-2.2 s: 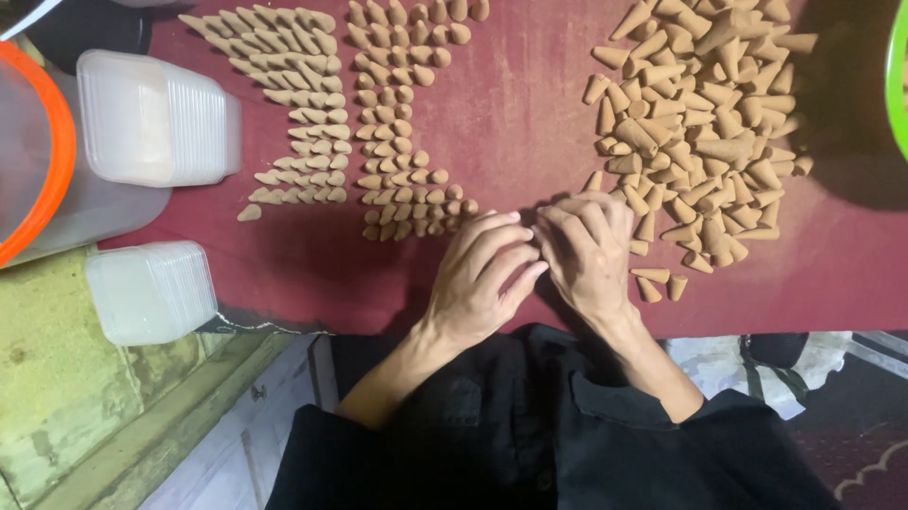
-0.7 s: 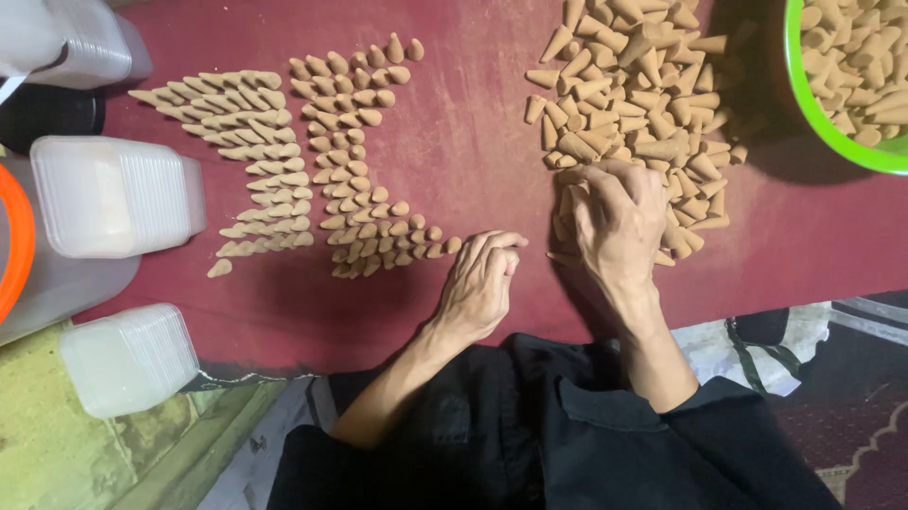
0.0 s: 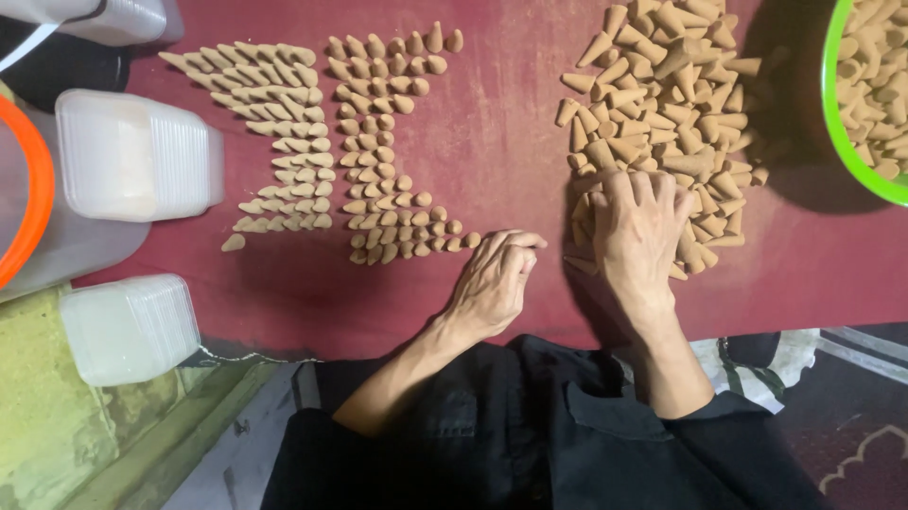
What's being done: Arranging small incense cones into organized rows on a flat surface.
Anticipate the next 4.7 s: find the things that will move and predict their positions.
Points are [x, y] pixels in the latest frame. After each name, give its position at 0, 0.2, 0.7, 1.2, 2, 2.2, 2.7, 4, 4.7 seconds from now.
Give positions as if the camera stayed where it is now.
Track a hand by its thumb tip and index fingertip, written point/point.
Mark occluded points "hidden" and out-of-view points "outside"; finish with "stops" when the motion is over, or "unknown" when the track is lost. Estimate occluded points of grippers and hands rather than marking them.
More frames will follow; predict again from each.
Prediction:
tan incense cone: hidden hidden [530, 183] [427, 156] [418, 157] stops
left hand: [530, 257]/[526, 270] [532, 257]/[528, 266] [504, 286]/[480, 310] [342, 253]/[337, 289] [327, 238]/[320, 273] [328, 238]/[322, 269] [327, 238]/[320, 260] [554, 196]/[563, 174] [586, 184]/[606, 144]
right hand: [596, 198]/[603, 187] [592, 200]/[594, 179] [521, 203]/[538, 174] [428, 172]/[422, 147] [418, 170]/[413, 149] [418, 168]/[413, 147] [419, 167]/[413, 146] [594, 182]/[616, 159] [610, 165]/[613, 155]

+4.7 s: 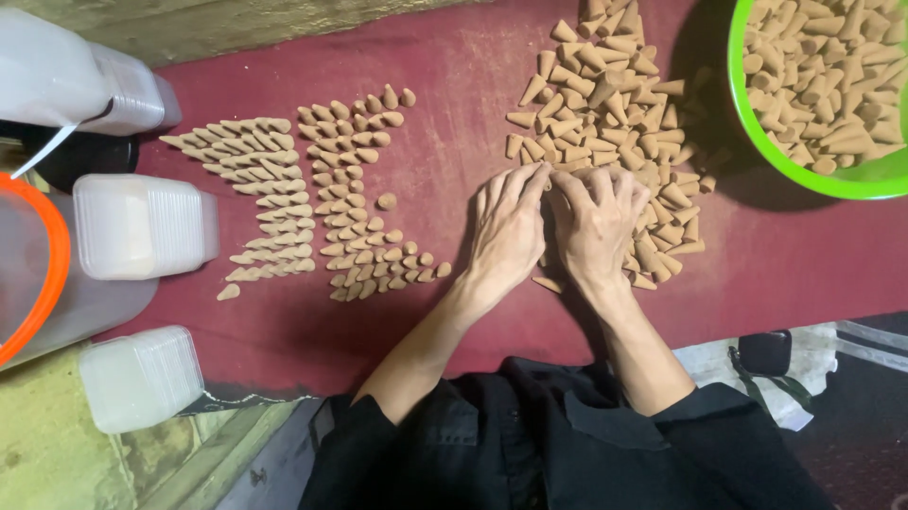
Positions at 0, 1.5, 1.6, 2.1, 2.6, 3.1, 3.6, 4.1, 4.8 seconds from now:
left hand: [537, 207]/[548, 169] [298, 278]/[291, 273] [297, 279]/[292, 273] [292, 278]/[290, 275] [295, 281]/[295, 281] [533, 206]/[528, 192] [624, 190]/[623, 177] [567, 191]/[570, 170] [422, 234]/[393, 202]
right hand: [557, 187]/[556, 178] [382, 183]/[371, 171] [381, 182]/[370, 171] [382, 183]/[371, 167] [404, 188]/[389, 161] [591, 177]/[601, 155] [627, 201]/[633, 178] [563, 193]/[570, 173] [398, 219]/[402, 200]

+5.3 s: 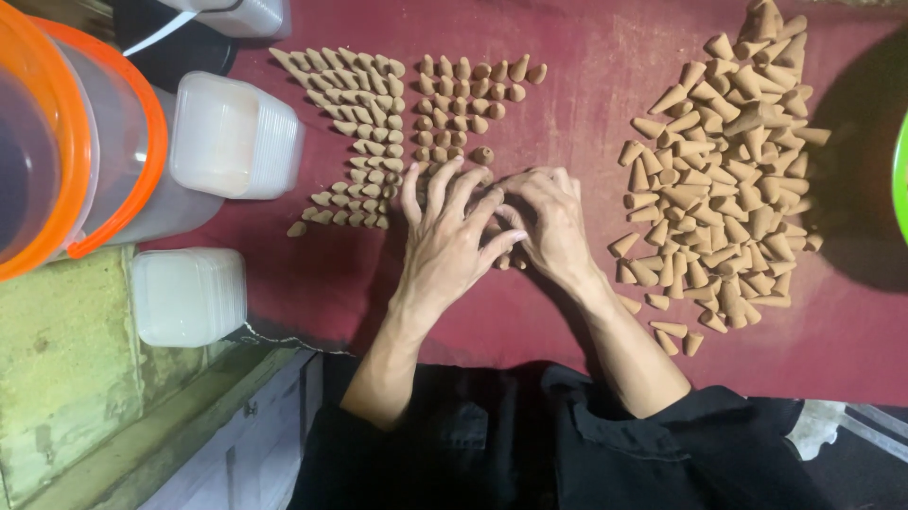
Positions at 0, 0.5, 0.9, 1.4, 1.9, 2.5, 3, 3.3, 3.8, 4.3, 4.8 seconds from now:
left hand: [526, 232]/[500, 193] [524, 234]/[502, 192] [525, 236]/[501, 191] [525, 235]/[504, 195] [522, 235]/[503, 195] [593, 251]/[580, 207] [645, 273]/[650, 249] [642, 284]/[644, 267] [591, 252]/[587, 233] [542, 248]/[530, 213] [537, 248]/[524, 212]
right hand: [494, 209]/[499, 192] [498, 207]/[502, 191] [499, 208]/[503, 192] [502, 206]/[502, 190] [505, 207]/[504, 186] [590, 230]/[598, 203] [667, 278]/[684, 262] [638, 287]/[655, 270] [572, 250]/[583, 230] [515, 223]/[524, 204] [516, 223]/[523, 207]

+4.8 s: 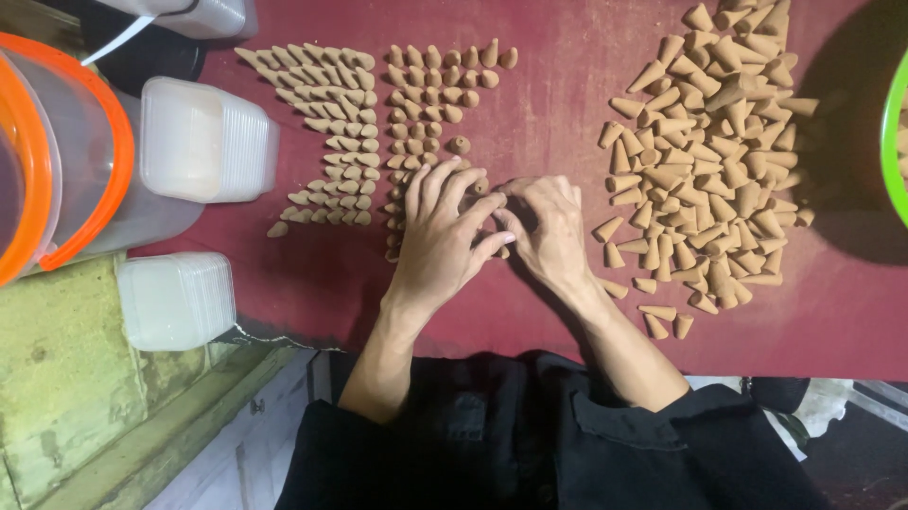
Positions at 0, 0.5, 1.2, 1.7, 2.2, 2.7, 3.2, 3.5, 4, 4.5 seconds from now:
left hand: [516, 234]/[501, 199] [519, 242]/[505, 193] [653, 267]/[661, 236] [687, 277]/[698, 253] [607, 258]/[629, 207] [491, 217]/[479, 131] [488, 200]/[473, 123] [488, 199]/[474, 123] [496, 199]/[481, 115] [654, 170]/[672, 105]
right hand: [495, 210]/[502, 194] [502, 216]/[512, 186] [677, 264]/[695, 252] [704, 276]/[723, 269] [614, 218]/[625, 192] [477, 141]/[477, 121] [470, 130]/[466, 112] [471, 130]/[465, 112] [480, 137]/[478, 101] [709, 110]/[736, 86]

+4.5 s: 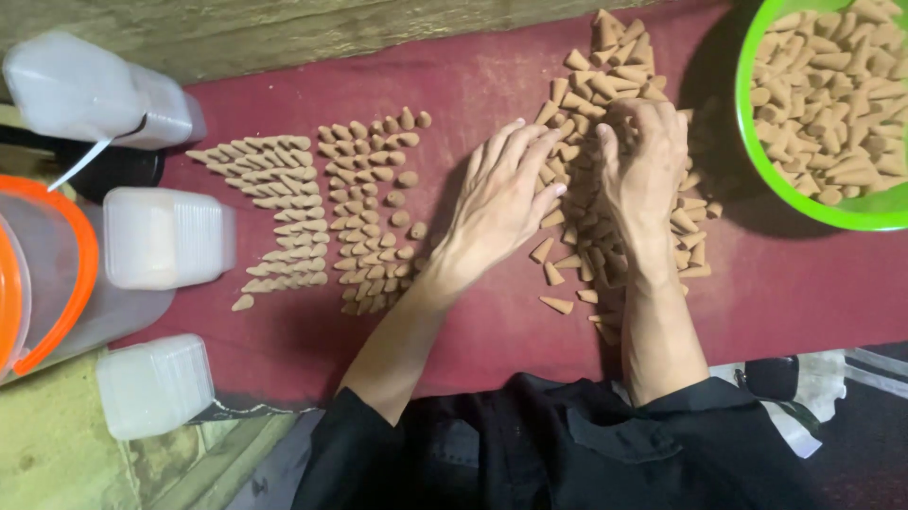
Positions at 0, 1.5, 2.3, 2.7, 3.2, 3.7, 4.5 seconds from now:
tan incense cone: hidden [445, 146] hidden hidden hidden [420, 156] [420, 156]
left hand: [563, 190]/[560, 135] [446, 154]/[452, 135] [407, 181]/[424, 153] [409, 185]/[424, 151] [482, 184]/[505, 149] [399, 163]/[423, 123] [628, 227]/[659, 201]
right hand: [599, 132]/[614, 110] [444, 164]/[443, 129] [419, 169]/[421, 151] [423, 168]/[423, 145] [511, 166]/[515, 135] [530, 182]/[536, 158] [638, 220]/[665, 208]

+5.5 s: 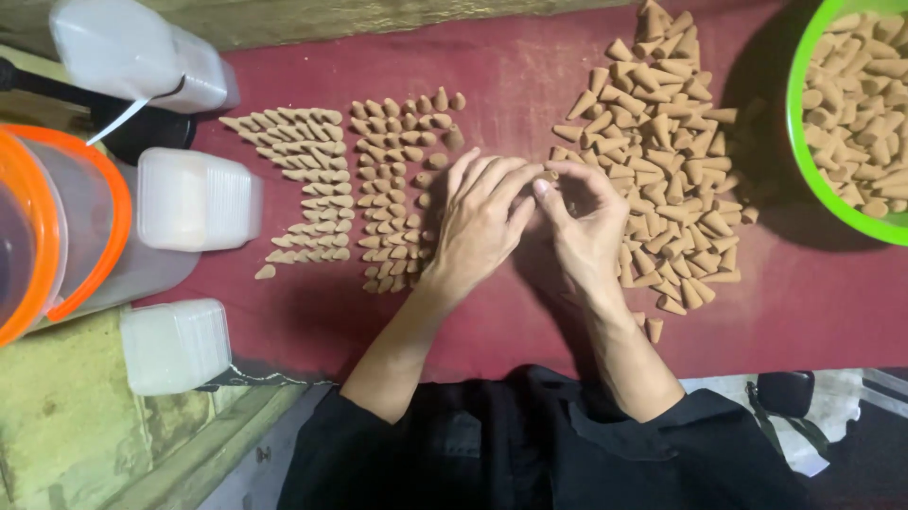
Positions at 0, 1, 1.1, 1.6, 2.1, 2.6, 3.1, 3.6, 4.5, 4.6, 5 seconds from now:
tan incense cone: [548, 177] hidden hidden hidden hidden [447, 177] stops
left hand: [534, 197]/[543, 167] [459, 230]/[444, 182] [460, 229]/[444, 182] [459, 231]/[443, 185] [469, 226]/[452, 177] [619, 220]/[627, 179] [635, 236]/[648, 184] [641, 253]/[663, 224] [654, 227]/[652, 175] [649, 180]/[639, 122] [626, 120]/[629, 91]
right hand: [531, 182]/[544, 161] [442, 187]/[440, 173] [442, 187]/[439, 174] [442, 191]/[438, 176] [453, 191]/[453, 165] [649, 201]/[666, 185] [661, 257]/[679, 238] [700, 232]/[704, 215] [703, 214]/[725, 199] [704, 230]/[749, 208] [706, 250]/[735, 238]

